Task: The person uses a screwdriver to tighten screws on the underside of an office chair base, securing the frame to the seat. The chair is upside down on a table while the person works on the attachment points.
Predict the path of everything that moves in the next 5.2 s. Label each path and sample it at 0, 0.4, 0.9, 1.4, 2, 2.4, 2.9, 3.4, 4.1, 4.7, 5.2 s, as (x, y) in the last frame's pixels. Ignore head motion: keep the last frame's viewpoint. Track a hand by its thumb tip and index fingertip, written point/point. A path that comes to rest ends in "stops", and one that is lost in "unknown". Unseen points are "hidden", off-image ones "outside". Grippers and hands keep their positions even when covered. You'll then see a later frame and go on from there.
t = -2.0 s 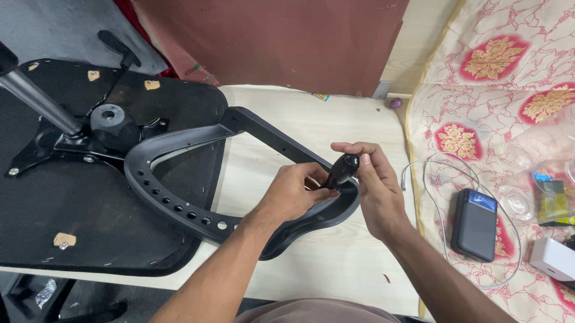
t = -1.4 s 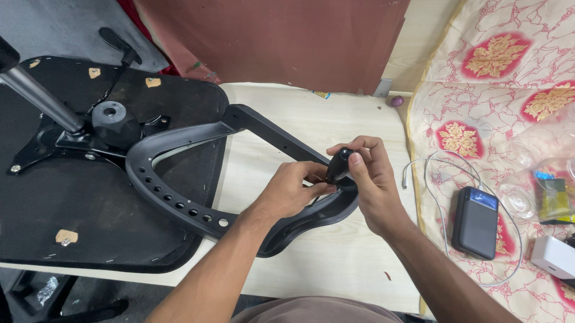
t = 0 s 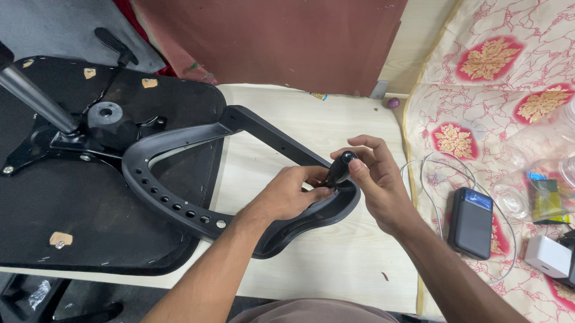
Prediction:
left hand: (333, 195)/(334, 182) (341, 197)/(324, 189) (336, 193)/(336, 184) (342, 201)/(323, 188) (341, 199)/(329, 188) (337, 197)/(336, 188) (340, 202)/(325, 195) (336, 196)/(334, 187) (341, 201)/(328, 189) (343, 201)/(331, 191) (338, 198)/(337, 191)
right hand: (355, 162)/(349, 146) (356, 159)/(340, 156) (353, 159)/(349, 152) (344, 162)/(335, 156) (358, 159)/(339, 154) (349, 161)/(341, 145) (339, 166)/(342, 154) (349, 162)/(338, 148) (340, 164)/(332, 156) (340, 166)/(349, 156) (349, 168)/(344, 148)

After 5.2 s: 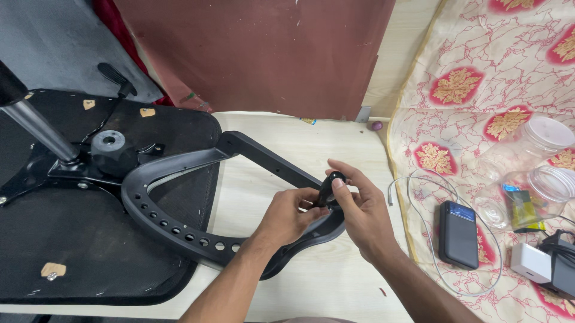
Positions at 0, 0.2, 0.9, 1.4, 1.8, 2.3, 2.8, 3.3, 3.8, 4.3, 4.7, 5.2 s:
right hand: (335, 183)/(329, 165) (327, 182)/(333, 170) (336, 179)/(331, 162) (341, 183)/(327, 166) (323, 180)/(324, 166) (331, 187)/(333, 165) (335, 187)/(330, 170) (339, 182)/(343, 166) (331, 182)/(331, 172) (342, 185)/(331, 174) (331, 181)/(324, 174) (339, 181)/(332, 168)

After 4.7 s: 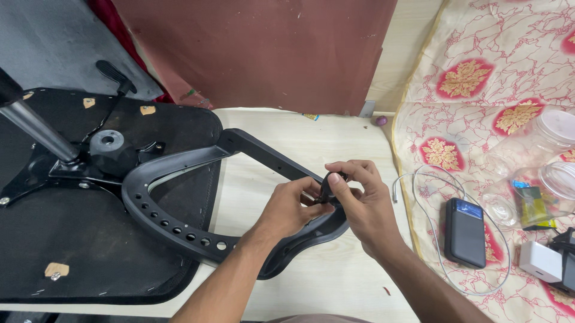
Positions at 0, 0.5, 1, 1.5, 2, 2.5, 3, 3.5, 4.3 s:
black-handled screwdriver: (329, 188) (332, 186) (335, 186) (337, 182) (338, 181) (346, 178) (360, 180) (362, 173) (366, 176)
left hand: (333, 210)/(323, 201) (332, 212)/(330, 201) (306, 199)/(312, 191) (303, 224)/(305, 218) (305, 220)/(296, 223) (272, 200)/(272, 198) (295, 183)/(298, 179) (344, 191)/(355, 177) (345, 194)/(357, 184)
right hand: (334, 179)/(326, 172) (341, 179)/(334, 166) (343, 180)/(345, 162) (347, 177)/(351, 160) (350, 174)/(355, 156) (357, 171)/(365, 155) (369, 170)/(380, 157) (367, 168)/(378, 154) (366, 169)/(385, 164)

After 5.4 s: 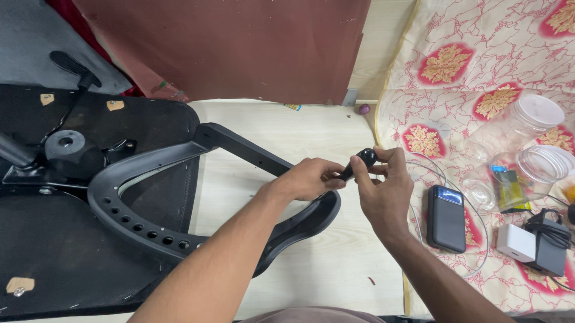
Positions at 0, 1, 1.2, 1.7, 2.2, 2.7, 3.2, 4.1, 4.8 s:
left hand: (344, 185)/(345, 173) (334, 166)/(344, 159) (339, 174)/(347, 167) (345, 183)/(353, 174) (343, 188)/(350, 176) (348, 185)/(353, 179) (350, 197)/(339, 181) (354, 192)/(348, 180) (349, 196)/(341, 183)
right hand: (353, 158)/(373, 155) (371, 155)/(385, 153) (370, 155)/(385, 152) (367, 152)/(386, 155) (363, 161)/(381, 158) (378, 158)/(381, 154) (382, 160)/(364, 146) (379, 152)/(379, 152) (367, 158)/(366, 147)

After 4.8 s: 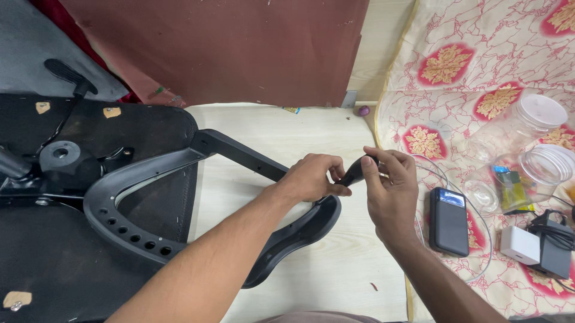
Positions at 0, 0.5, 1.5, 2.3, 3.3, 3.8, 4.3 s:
left hand: (348, 198)/(340, 185) (344, 185)/(351, 176) (348, 183)/(350, 174) (347, 186)/(351, 176) (348, 187)/(349, 178) (355, 192)/(357, 173) (355, 195)/(343, 180)
right hand: (366, 160)/(364, 149) (374, 161)/(362, 147) (382, 156)/(372, 146) (374, 161)/(364, 146) (375, 158)/(366, 147) (371, 159)/(375, 150) (367, 159)/(366, 156)

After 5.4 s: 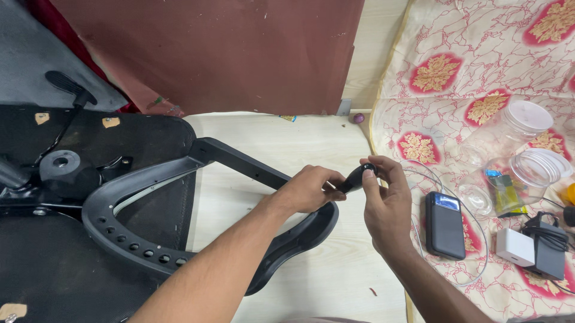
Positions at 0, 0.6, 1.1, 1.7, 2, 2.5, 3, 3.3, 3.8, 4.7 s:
left hand: (344, 199)/(347, 188) (342, 197)/(345, 186) (347, 205)/(339, 190) (341, 204)/(337, 190) (342, 204)/(341, 186) (344, 205)/(335, 187) (307, 211)/(305, 207) (311, 211)/(313, 210) (312, 208)/(311, 215) (308, 211)/(311, 203)
right hand: (368, 174)/(369, 161) (360, 172)/(356, 160) (359, 173)/(360, 161) (364, 174)/(359, 160) (349, 174)/(345, 164) (350, 179)/(360, 161) (362, 172)/(371, 154) (363, 171)/(372, 154) (363, 173)/(371, 156) (357, 173)/(364, 155)

